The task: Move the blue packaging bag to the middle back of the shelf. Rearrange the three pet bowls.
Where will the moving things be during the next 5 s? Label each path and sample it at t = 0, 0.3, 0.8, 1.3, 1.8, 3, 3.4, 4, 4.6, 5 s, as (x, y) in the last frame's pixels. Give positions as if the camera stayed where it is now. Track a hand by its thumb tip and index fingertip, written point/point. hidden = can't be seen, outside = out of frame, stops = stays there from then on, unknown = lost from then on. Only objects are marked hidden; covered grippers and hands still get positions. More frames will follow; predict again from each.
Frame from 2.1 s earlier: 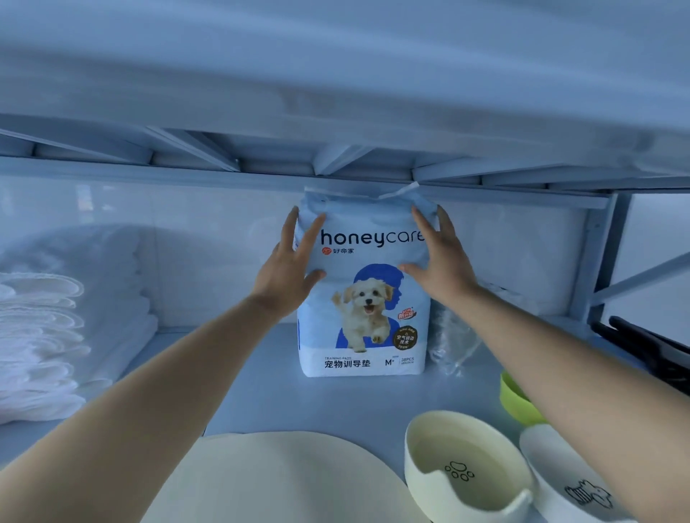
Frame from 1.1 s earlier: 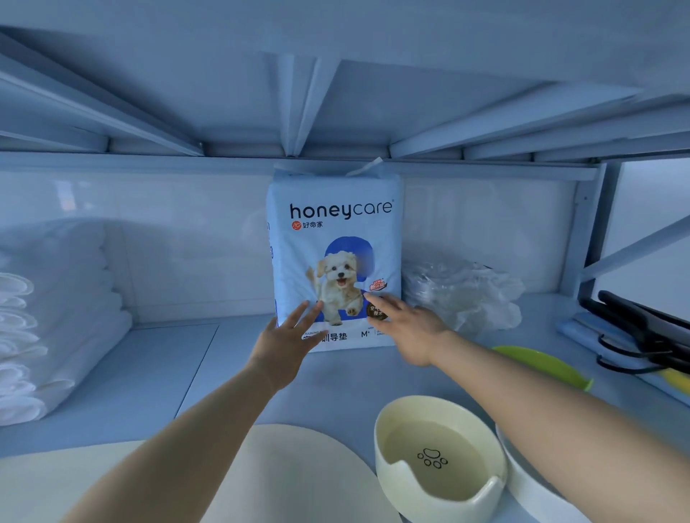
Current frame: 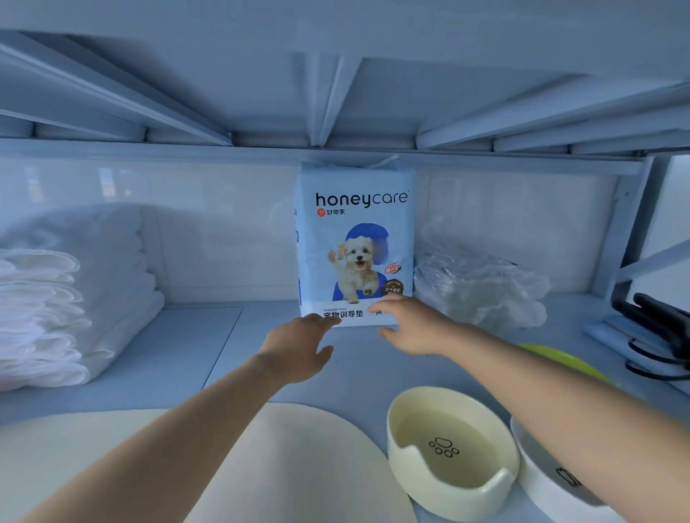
lime green pet bowl: (563, 362) (563, 362) (563, 362) (563, 362) (563, 362) (562, 370) (581, 378) (584, 381) (591, 379) (601, 378)
white pet bowl: (561, 478) (561, 478) (561, 478) (561, 478) (561, 478) (561, 478) (561, 478) (561, 478) (566, 437) (507, 392)
left hand: (331, 342)/(339, 314) (357, 372)/(367, 352) (458, 447)/(469, 425) outside/(627, 519) (579, 399)/(590, 391) (529, 357)/(537, 350) (562, 410)/(584, 402) (639, 459)/(653, 463) (640, 471)/(624, 458) (552, 400)/(547, 391)
right hand: (378, 327)/(367, 305) (393, 350)/(386, 339) (490, 421)/(480, 409) outside (648, 408)/(630, 396) (554, 377)/(548, 369) (570, 388)/(564, 381) (572, 388)/(558, 372) (575, 386)/(563, 375) (576, 379)/(566, 372)

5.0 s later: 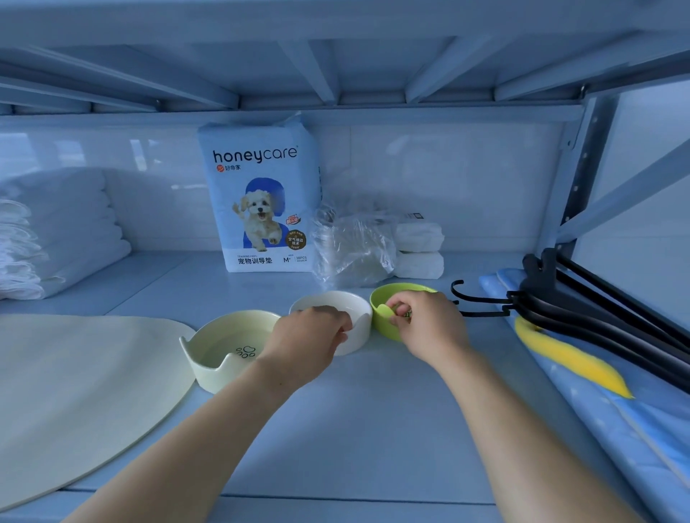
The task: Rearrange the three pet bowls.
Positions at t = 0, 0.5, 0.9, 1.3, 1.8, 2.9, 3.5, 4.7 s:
white pet bowl: (332, 321) (331, 305) stops
left hand: (344, 324)/(352, 319) (340, 310)/(349, 303) (341, 308)/(351, 299) (336, 315)/(354, 296) (330, 319)/(349, 292) (343, 316)/(354, 283) (282, 319)/(292, 307) (200, 381)/(217, 356)
right hand: (390, 313)/(386, 307) (397, 314)/(388, 308) (402, 321)/(385, 303) (397, 314)/(379, 296) (396, 313)/(380, 293) (391, 316)/(380, 292) (355, 323)/(345, 303) (227, 372)/(229, 364)

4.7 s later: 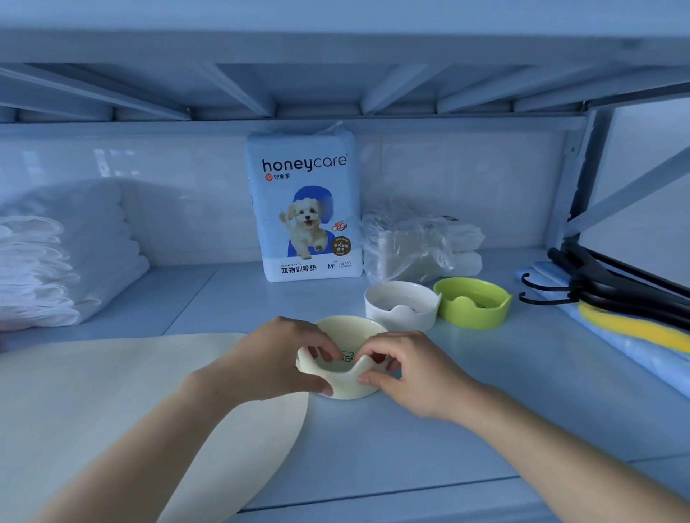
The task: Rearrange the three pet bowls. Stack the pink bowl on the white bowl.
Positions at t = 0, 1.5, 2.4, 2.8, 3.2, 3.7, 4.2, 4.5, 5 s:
cream paw-print pet bowl: (346, 357) (475, 268) (463, 282) (461, 282) (461, 281) (474, 278) stops
left hand: (331, 387)/(343, 361) (428, 307)/(431, 298) (412, 307)/(422, 297) (414, 309)/(423, 295) (415, 307)/(424, 297) (397, 305)/(398, 279) (290, 327)/(288, 313) (150, 361)/(152, 347) outside
right hand: (357, 376)/(357, 368) (503, 283)/(496, 273) (491, 291)/(484, 283) (474, 290)/(479, 285) (475, 292)/(482, 288) (449, 284)/(434, 264) (316, 319)/(305, 303) (182, 348)/(173, 336) outside

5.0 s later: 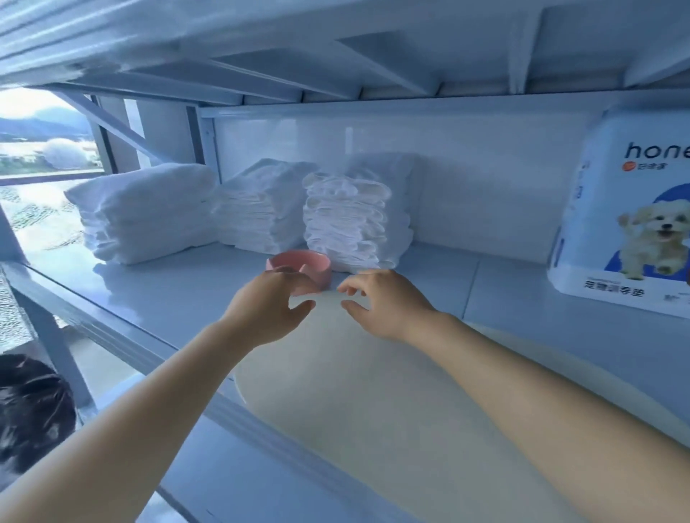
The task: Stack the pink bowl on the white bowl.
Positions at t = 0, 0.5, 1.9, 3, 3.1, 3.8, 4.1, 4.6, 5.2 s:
pink pet bowl: (300, 270) (299, 271) outside outside outside outside outside outside outside
left hand: (309, 299)/(319, 290) (287, 284)/(298, 274) outside outside outside outside outside outside outside
right hand: (342, 298)/(336, 288) (307, 283)/(305, 268) outside outside outside outside outside outside outside

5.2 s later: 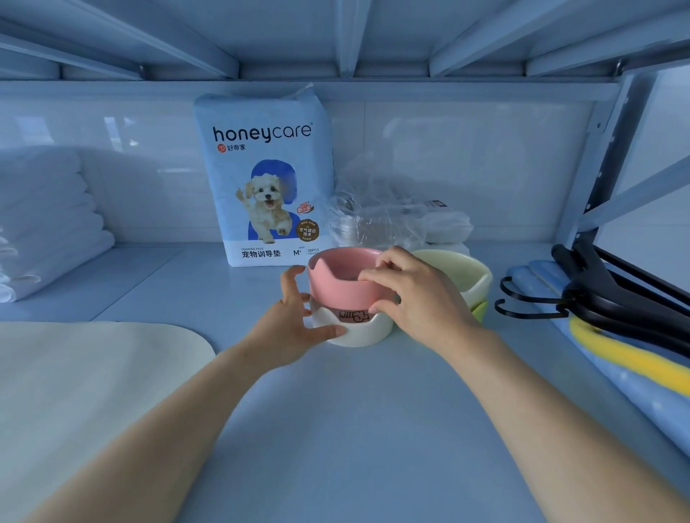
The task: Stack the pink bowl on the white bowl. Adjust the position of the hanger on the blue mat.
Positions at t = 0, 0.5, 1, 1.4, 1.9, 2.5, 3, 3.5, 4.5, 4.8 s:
pink pet bowl: (349, 280) (350, 286) (352, 286) (357, 282) (360, 279) (357, 281) (358, 282) (371, 285) stops
bunch of black hangers: (623, 298) (623, 298) (623, 298) (623, 298) (623, 298) (623, 298) (623, 298) (623, 298) outside outside
left hand: (343, 326)/(306, 267) (344, 318)/(338, 263) (341, 330)/(334, 285) (340, 324)/(334, 274) (348, 319)/(340, 271) (345, 321)/(325, 264) (347, 319)/(321, 249) (371, 310)/(376, 259) outside outside
right hand: (371, 307)/(360, 276) (369, 308)/(359, 288) (366, 321)/(355, 297) (366, 316)/(357, 301) (376, 299)/(368, 296) (372, 296)/(369, 290) (370, 298)/(365, 276) (421, 295)/(421, 278) outside outside

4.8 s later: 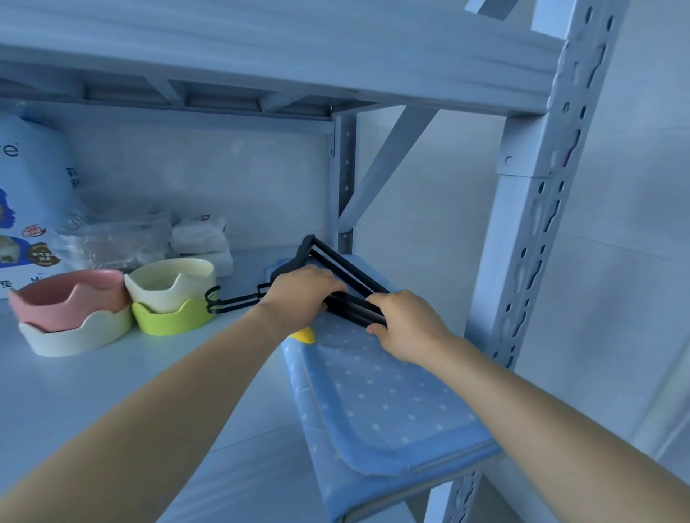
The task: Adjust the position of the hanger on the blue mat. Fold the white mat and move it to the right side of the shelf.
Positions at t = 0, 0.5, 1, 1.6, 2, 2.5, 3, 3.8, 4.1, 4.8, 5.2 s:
bunch of black hangers: (336, 289) (371, 299) (362, 298) (350, 294) (345, 284) (344, 291) (347, 289) (343, 307) (343, 307) hidden hidden
folded blue polka-dot mat: (377, 386) (377, 386) (377, 386) (375, 371) (365, 351) (365, 352) (365, 351) (365, 351) (365, 351) hidden hidden
left hand: (322, 298)/(342, 293) (360, 305)/(372, 303) (356, 318)/(373, 288) (380, 353)/(367, 292) (366, 333)/(357, 280) (352, 322)/(352, 283) (340, 315)/(351, 282) (134, 351)/(145, 319) outside outside outside
right hand: (369, 323)/(377, 317) (405, 328)/(414, 325) (396, 333)/(405, 328) (389, 326)/(398, 322) (378, 311)/(381, 305) (375, 318)/(384, 315) (371, 310)/(380, 307) (153, 340)/(154, 315) outside outside outside

